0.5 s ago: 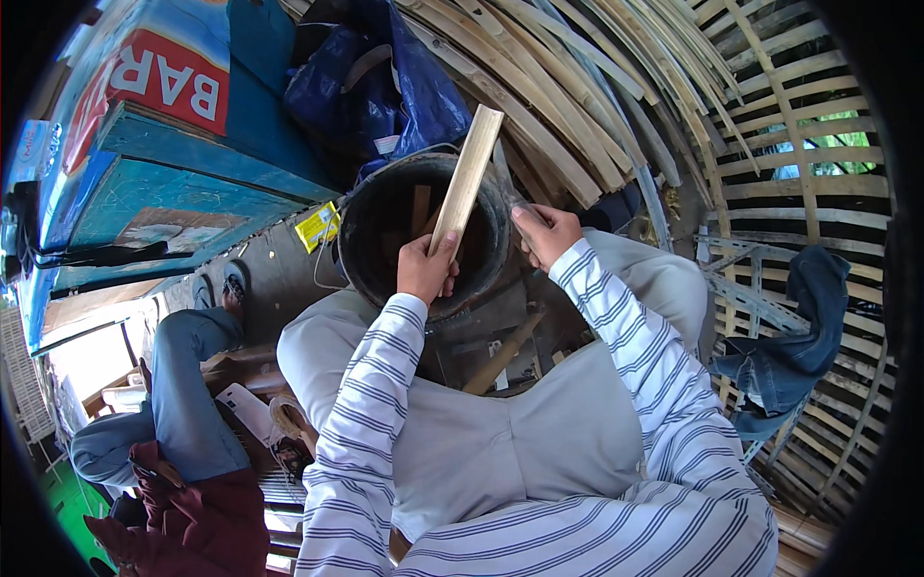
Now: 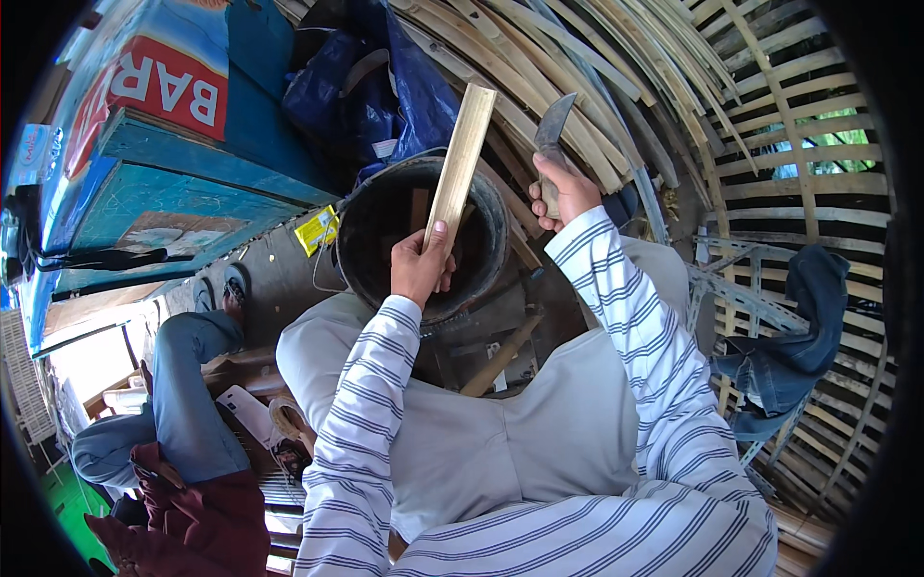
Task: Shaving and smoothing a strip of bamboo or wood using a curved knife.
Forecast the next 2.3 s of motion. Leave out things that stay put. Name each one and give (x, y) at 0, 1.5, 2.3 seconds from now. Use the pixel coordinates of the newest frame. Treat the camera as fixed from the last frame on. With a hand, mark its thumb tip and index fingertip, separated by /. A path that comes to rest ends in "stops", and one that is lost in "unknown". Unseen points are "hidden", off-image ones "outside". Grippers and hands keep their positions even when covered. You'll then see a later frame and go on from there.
short flat bamboo strip: (458, 173) (474, 196) (378, 215)
curved knife with wooden handle: (549, 153) (518, 157) (534, 132)
left hand: (441, 218)/(451, 245) (465, 263)/(447, 218) (362, 258)/(345, 235)
right hand: (538, 155)/(539, 169) (475, 196)/(492, 176) (490, 151)/(504, 144)

